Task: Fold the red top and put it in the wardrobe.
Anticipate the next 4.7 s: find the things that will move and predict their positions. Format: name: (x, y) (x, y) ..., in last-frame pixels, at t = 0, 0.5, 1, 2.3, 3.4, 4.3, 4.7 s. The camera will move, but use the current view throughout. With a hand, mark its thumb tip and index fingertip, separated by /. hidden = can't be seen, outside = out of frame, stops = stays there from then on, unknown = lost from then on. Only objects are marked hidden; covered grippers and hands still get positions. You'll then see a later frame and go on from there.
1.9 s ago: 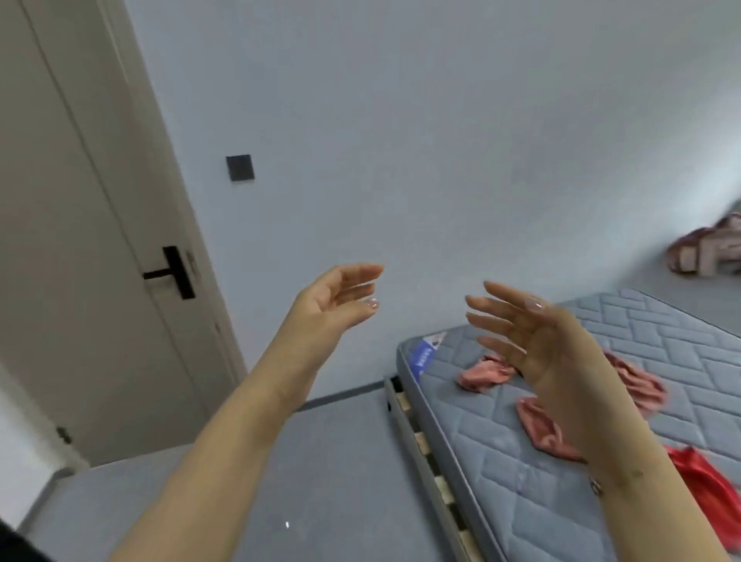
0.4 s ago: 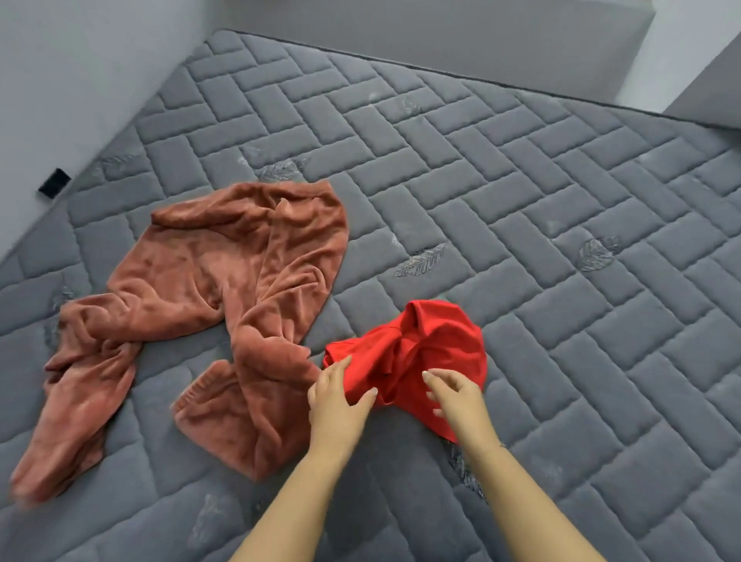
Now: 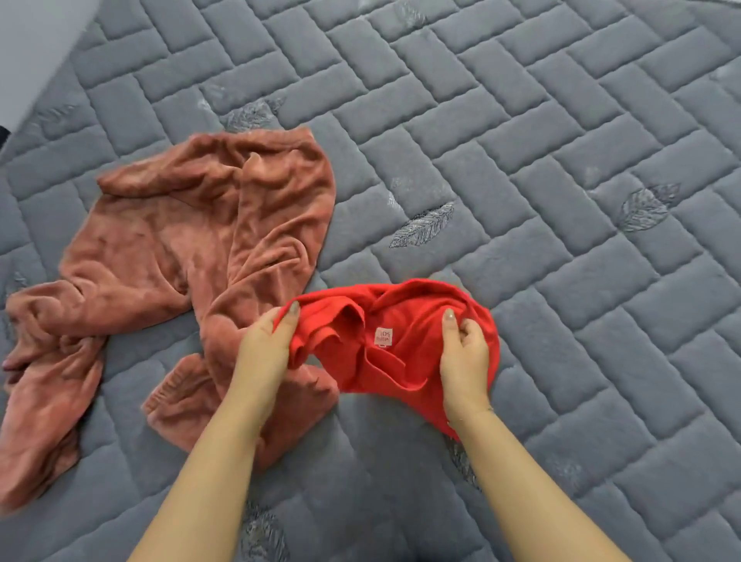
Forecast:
red polo shirt: (394, 345) (402, 339) (413, 228) (411, 291) outside (532, 543) (504, 455)
left hand: (297, 303)/(313, 312) (266, 260)/(295, 267) (223, 213)/(237, 176) (356, 443)/(364, 434) unknown
right hand: (449, 311)/(438, 329) (509, 282)/(501, 297) (580, 162)/(559, 198) (494, 408)/(482, 397) unknown

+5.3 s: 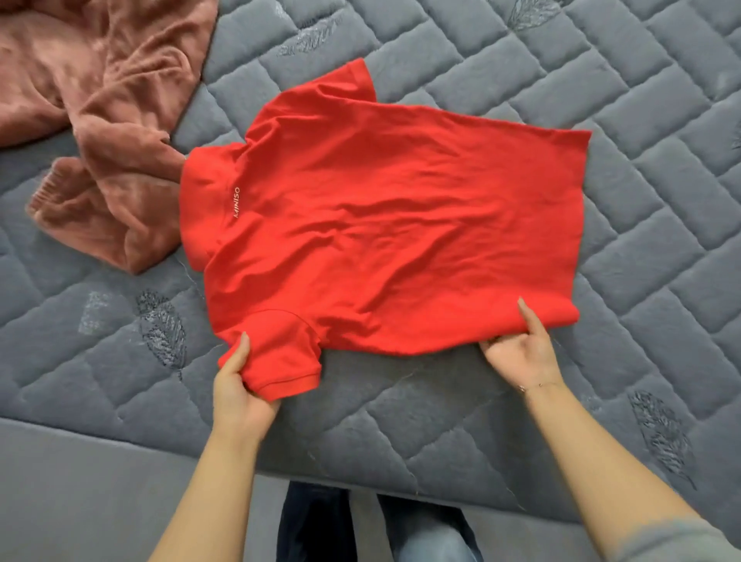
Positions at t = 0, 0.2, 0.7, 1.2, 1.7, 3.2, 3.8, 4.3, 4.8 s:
red polo shirt: (394, 226) (391, 230) (404, 271) (405, 228) (401, 232) (385, 286) (399, 283) (424, 291) (407, 316)
left hand: (255, 334)/(270, 326) (237, 349)/(253, 337) (246, 405)/(245, 401) (263, 272)/(259, 267) (237, 295)/(239, 298) (268, 311)/(279, 295) (308, 278)/(324, 264) (420, 216)/(416, 185) (388, 308)/(404, 286)
right hand: (509, 299)/(499, 292) (516, 312)/(516, 305) (569, 406)/(568, 422) (560, 317)/(549, 318) (540, 314)/(541, 316) (344, 331)/(343, 320) (400, 328)/(388, 308) (548, 239)/(550, 220) (568, 349)/(558, 326)

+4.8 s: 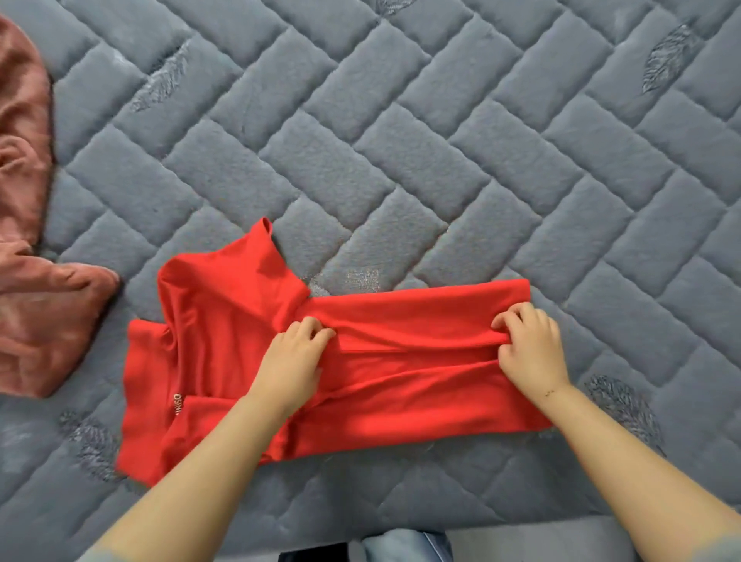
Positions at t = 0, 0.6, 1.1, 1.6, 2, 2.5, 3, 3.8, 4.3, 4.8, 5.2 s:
red polo shirt: (342, 365) (337, 369) (320, 375) (320, 381) (311, 383) (294, 389) (308, 388) (328, 385) (331, 395) (225, 399) (227, 396)
left hand: (317, 364)/(332, 334) (250, 243)/(226, 226) (165, 393)/(165, 393) (137, 352)/(134, 324) (131, 339)/(121, 344) (185, 378)/(181, 369) (174, 388)/(187, 332) (398, 384)/(396, 340) (321, 389)/(323, 361) (114, 468)/(117, 447) (141, 452)/(141, 447)
right hand: (512, 355)/(499, 334) (278, 294)/(289, 306) (268, 384)/(270, 361) (279, 334)/(286, 338) (268, 336)/(276, 343) (267, 342)/(263, 338) (286, 356)/(304, 334) (523, 339)/(540, 336) (502, 326)/(492, 325) (134, 400)/(161, 379) (206, 482)/(185, 450)

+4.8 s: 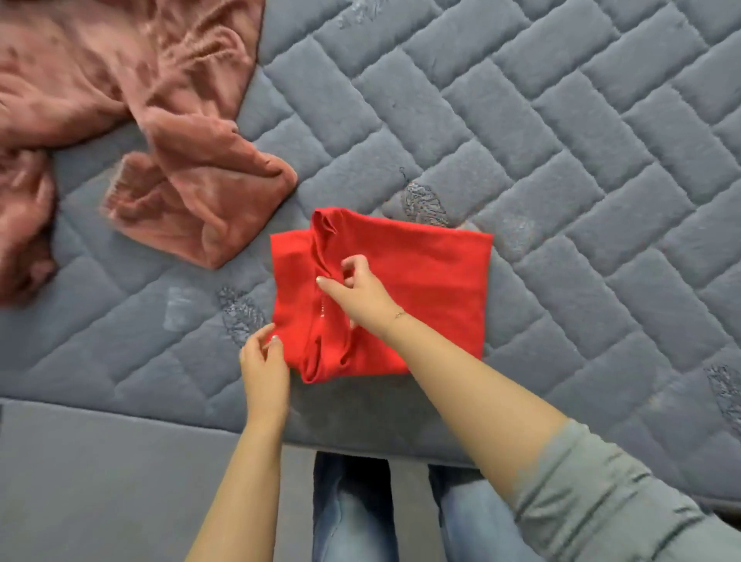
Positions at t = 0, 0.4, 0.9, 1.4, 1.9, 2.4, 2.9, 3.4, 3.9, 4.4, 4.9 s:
red polo shirt: (394, 299) (377, 303) (387, 296) (472, 308) (477, 312) (439, 326) (384, 408) hidden hidden hidden hidden
left hand: (276, 341)/(275, 326) (299, 333)/(286, 333) (256, 324)/(267, 311) (454, 285)/(451, 214) (468, 253)/(460, 246) (454, 291)/(418, 292) (323, 450)/(328, 409) unknown
right hand: (319, 280)/(336, 271) (362, 369)/(344, 338) (344, 348)/(341, 324) (469, 355)/(462, 339) (510, 361)/(502, 360) (456, 353)/(448, 351) (463, 347)/(452, 318) unknown

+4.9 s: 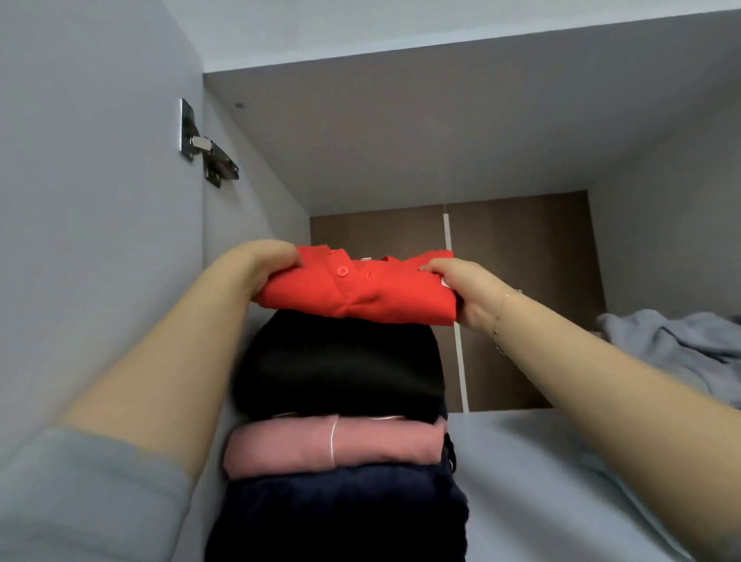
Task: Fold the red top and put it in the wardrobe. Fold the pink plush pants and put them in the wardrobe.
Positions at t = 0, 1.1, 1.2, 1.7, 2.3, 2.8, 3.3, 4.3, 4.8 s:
red polo shirt: (361, 287) (348, 329) (348, 329) hidden hidden hidden hidden hidden hidden
left hand: (300, 265)/(304, 275) (430, 368)/(454, 365) (495, 429)/(521, 426) unknown
right hand: (420, 270)/(417, 269) (551, 421)/(530, 407) (654, 495)/(620, 473) unknown

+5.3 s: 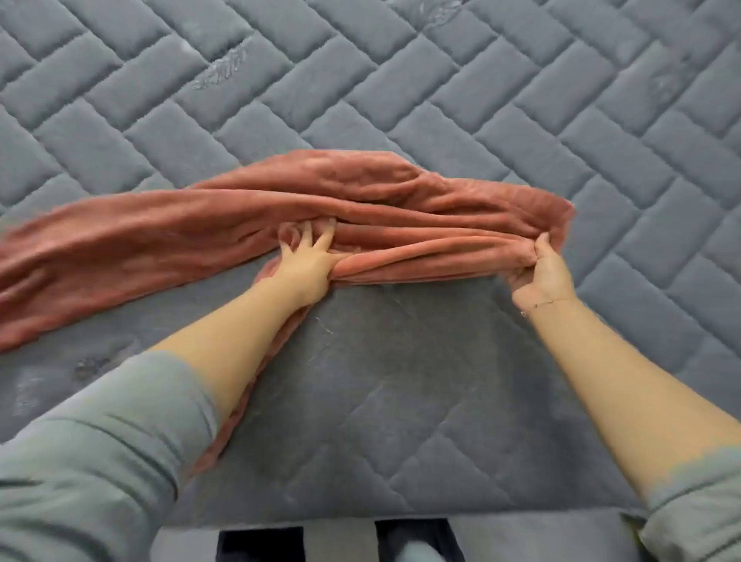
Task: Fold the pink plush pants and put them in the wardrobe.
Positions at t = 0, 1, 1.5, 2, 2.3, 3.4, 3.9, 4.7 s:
pink plush pants: (324, 226) (365, 280) (331, 318) (317, 319) (297, 332) (364, 323) (383, 330) (408, 324)
left hand: (318, 270)/(357, 248) (158, 409)/(161, 391) (153, 530)/(148, 507) (44, 388)/(69, 372) (43, 494)/(62, 467) (376, 399)/(381, 407) (403, 437)/(410, 441) (432, 208)/(416, 194)
right hand: (537, 231)/(522, 228) (374, 345)/(380, 345) (361, 442)/(361, 440) (366, 408)/(358, 414) (357, 419)/(349, 422) (564, 349)/(547, 350) (606, 380)/(590, 382) (506, 208)/(494, 241)

